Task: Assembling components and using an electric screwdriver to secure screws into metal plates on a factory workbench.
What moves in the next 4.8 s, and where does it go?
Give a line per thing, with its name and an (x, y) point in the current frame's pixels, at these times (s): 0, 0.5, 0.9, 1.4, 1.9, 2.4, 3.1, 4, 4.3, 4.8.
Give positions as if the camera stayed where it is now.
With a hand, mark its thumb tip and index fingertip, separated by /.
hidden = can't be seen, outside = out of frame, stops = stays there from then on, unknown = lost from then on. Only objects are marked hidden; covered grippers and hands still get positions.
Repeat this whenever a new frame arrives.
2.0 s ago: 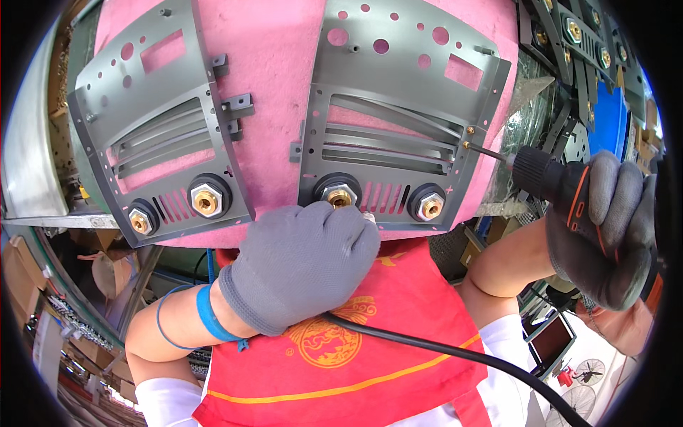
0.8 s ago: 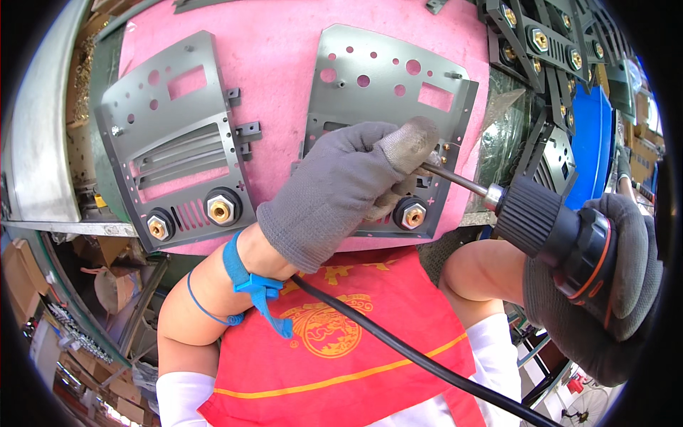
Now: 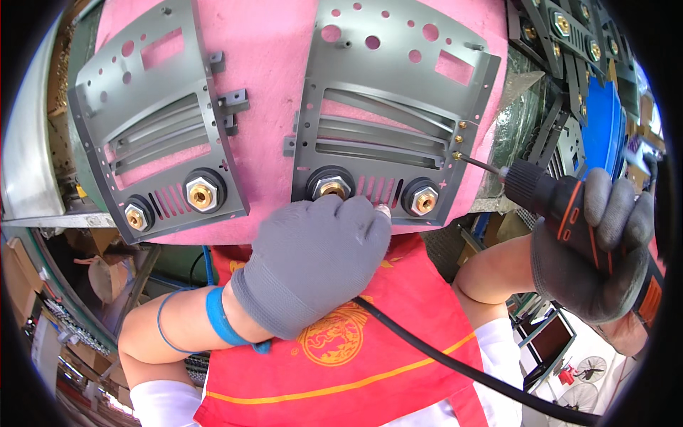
black and orange electric screwdriver: (560, 201) (553, 185) (555, 191) (551, 203) (532, 223) (584, 250) (588, 249) (578, 263) (531, 247) (531, 233)
grey metal panel with brass connectors: (393, 112) (391, 115) (388, 118) (380, 122) (382, 126) (394, 92) (394, 92) (394, 92) (385, 125) (382, 124)
small brass screw: (457, 156) (455, 155) (456, 157) (444, 171) stops
small brass screw: hidden hidden hidden hidden hidden hidden hidden (439, 175) (434, 198) (430, 193)
left hand: (366, 245)/(373, 214) (356, 245)/(371, 219) (358, 247)/(384, 219) (337, 253)/(363, 228) (337, 252)/(358, 223) (410, 138)/(434, 135) (421, 103)/(437, 116) (403, 208)/(388, 186) (331, 245)/(359, 219) (329, 248)/(356, 225)

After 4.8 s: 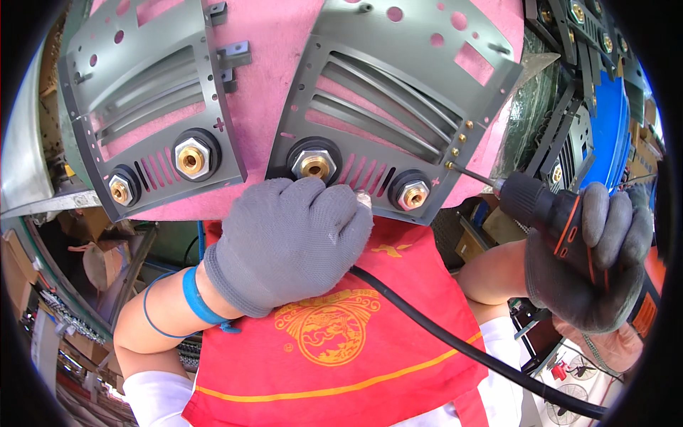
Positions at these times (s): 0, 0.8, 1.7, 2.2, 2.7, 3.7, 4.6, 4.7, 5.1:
black and orange electric screwdriver: (555, 213) (542, 218) (657, 235) hidden hidden hidden hidden hidden hidden
grey metal panel with brass connectors: (397, 91) (393, 92) (374, 6) stops
grey metal panel with brass connectors: (144, 85) (144, 85) (144, 85) (144, 85) (183, 77) (152, 61) (136, 59) (136, 59) (161, 72)
small brass screw: hidden hidden hidden hidden (212, 4) (215, 5) (244, 7) hidden hidden
left hand: (335, 225)/(365, 199) (339, 230)/(367, 204) (105, 54)/(194, 87) (96, 65)/(189, 75) (172, 229)/(162, 199) (160, 223)/(146, 185) (155, 182)/(147, 142) (172, 84)/(179, 45) (174, 53)/(176, 39)
right hand: (625, 296)/(625, 263) (565, 354)/(597, 303) unknown

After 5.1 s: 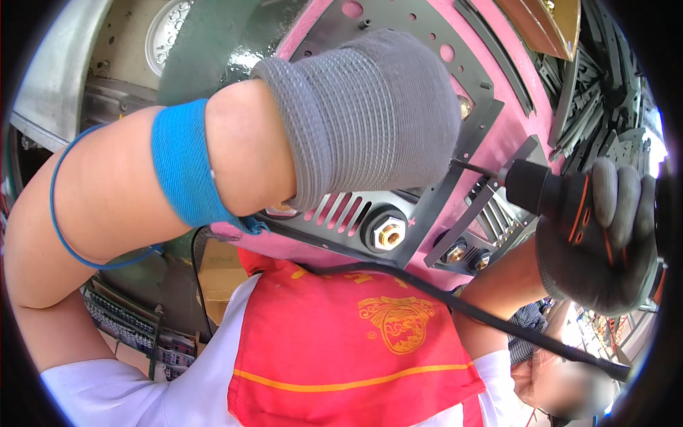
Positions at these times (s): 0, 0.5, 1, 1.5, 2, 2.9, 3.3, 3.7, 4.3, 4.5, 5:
black and orange electric screwdriver: (563, 197) (584, 285) (574, 299) (576, 275) (570, 312) (555, 257) (545, 237) (545, 241) (542, 233) (538, 240) (563, 281)
grey metal panel with brass connectors: (427, 181) (409, 104) (409, 104) (409, 104) (409, 104) (372, 122) (378, 126) (377, 129) (374, 138) (374, 142) (399, 125)
left hand: (399, 130)/(403, 115) (438, 150)/(463, 117) (490, 169)/(479, 178) (481, 158)/(473, 179) (474, 171)/(469, 184) (329, 247)/(336, 233) (312, 244)/(330, 230) (317, 247)/(332, 231) (303, 255)/(325, 238) (315, 258)/(331, 235) (464, 183)/(466, 178)
right hand: (648, 249)/(635, 235) (593, 375)/(607, 347) (589, 399)/(605, 369) (605, 336)/(603, 314) (583, 392)/(592, 368) (606, 324)/(599, 307) (608, 302)/(603, 282) (608, 312)/(602, 296) (604, 314)/(597, 293) (590, 333)/(588, 310) (593, 379)/(596, 360)

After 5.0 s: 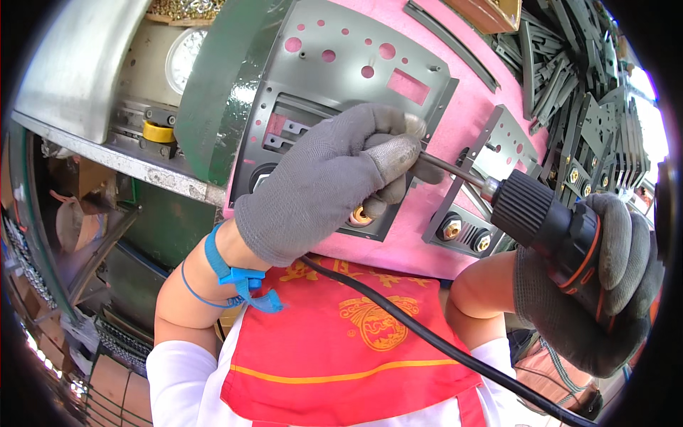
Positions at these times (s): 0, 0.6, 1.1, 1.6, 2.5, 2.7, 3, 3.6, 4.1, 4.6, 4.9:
black and orange electric screwdriver: (560, 233) (559, 237) (547, 242) (526, 221) (510, 211) (509, 209) (506, 212) (547, 257) (562, 246) (556, 257) (558, 264)
grey metal panel with brass connectors: (347, 101) (347, 101) (344, 126) (362, 136) (366, 151) (367, 152) (390, 114) (387, 122) stops
small brass screw: hidden hidden (416, 170) (426, 182) (422, 193) (421, 195) hidden hidden hidden hidden hidden
left hand: (411, 137)/(425, 144) (416, 120)/(417, 165) (322, 250)/(311, 206) (318, 238)/(326, 220) (319, 251)/(334, 230) (346, 246)/(354, 223) (385, 190)/(391, 184) (417, 184)/(420, 157) (433, 135)/(437, 164) (424, 127)/(433, 178) (418, 130)/(435, 175)
right hand: (629, 331)/(626, 311) (629, 333)/(627, 318) (617, 330)/(615, 317) (607, 267)/(599, 252) (593, 253)/(587, 230) (594, 251)/(581, 227) (579, 280)/(580, 246) (590, 347)/(595, 320) (625, 350)/(629, 321) (615, 358)/(624, 323) (614, 361)/(625, 329)

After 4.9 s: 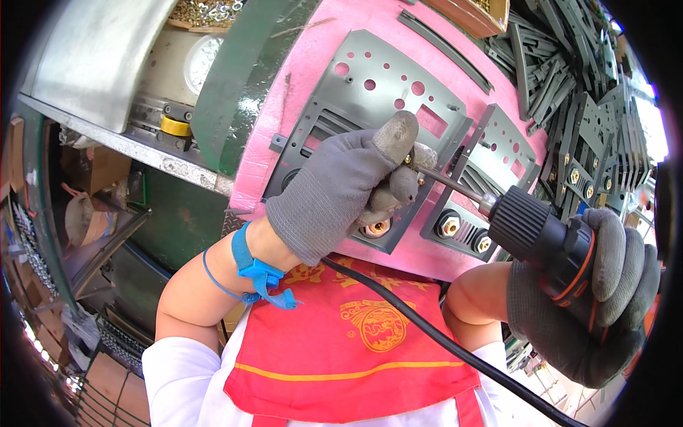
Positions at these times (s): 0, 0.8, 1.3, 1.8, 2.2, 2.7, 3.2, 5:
black and orange electric screwdriver: (555, 248) (531, 245) (484, 242) (467, 233) (486, 236) (477, 244) (474, 256) (469, 260)
grey metal panel with brass connectors: (368, 120) (369, 146) (351, 149) (351, 156) (348, 155) (381, 135) (385, 136) (384, 143)
small brass screw: (408, 160) (416, 183) (391, 203) (381, 209) (389, 210) (381, 211) (385, 210) (385, 217)
left hand: (407, 121)/(427, 166) (319, 241)/(328, 224) (301, 246)/(321, 221) (301, 247)/(313, 232) (297, 252)/(311, 238) (341, 183)/(347, 169) (340, 192)/(347, 181) (327, 187)/(334, 181)
right hand: (625, 344)/(633, 310) (599, 338)/(598, 313) (558, 302)/(553, 279) (545, 277)/(542, 266) (571, 270)/(560, 270) (559, 265)/(554, 279) (552, 286)/(545, 295) (497, 358)/(540, 313)

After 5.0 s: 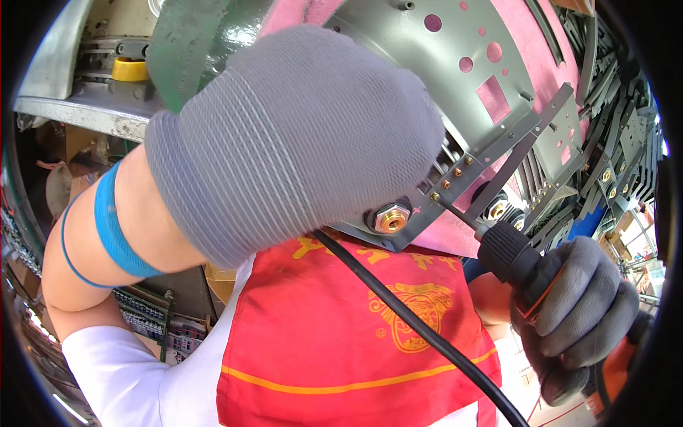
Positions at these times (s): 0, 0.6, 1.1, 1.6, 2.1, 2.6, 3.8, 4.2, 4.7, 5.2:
black and orange electric screwdriver: (531, 278) (570, 236) (553, 262) (549, 269) (550, 269) (547, 272) (550, 272) (535, 288) stops
grey metal panel with brass connectors: (448, 96) (468, 91) (469, 88) (480, 104) (483, 93) (484, 92) (479, 79) stops
small brass screw: (435, 196) hidden hidden (469, 186) hidden hidden hidden hidden hidden hidden
left hand: (357, 145)/(370, 139) (398, 182)/(413, 165) (428, 178)/(440, 160) (401, 152)/(421, 136) (398, 143)/(417, 126) (404, 151)/(424, 134) (420, 161)/(426, 141) (430, 159)/(426, 148) (426, 159)/(423, 150) (436, 162)/(432, 150)
right hand: (539, 399)/(583, 358) (625, 296)/(621, 278) unknown

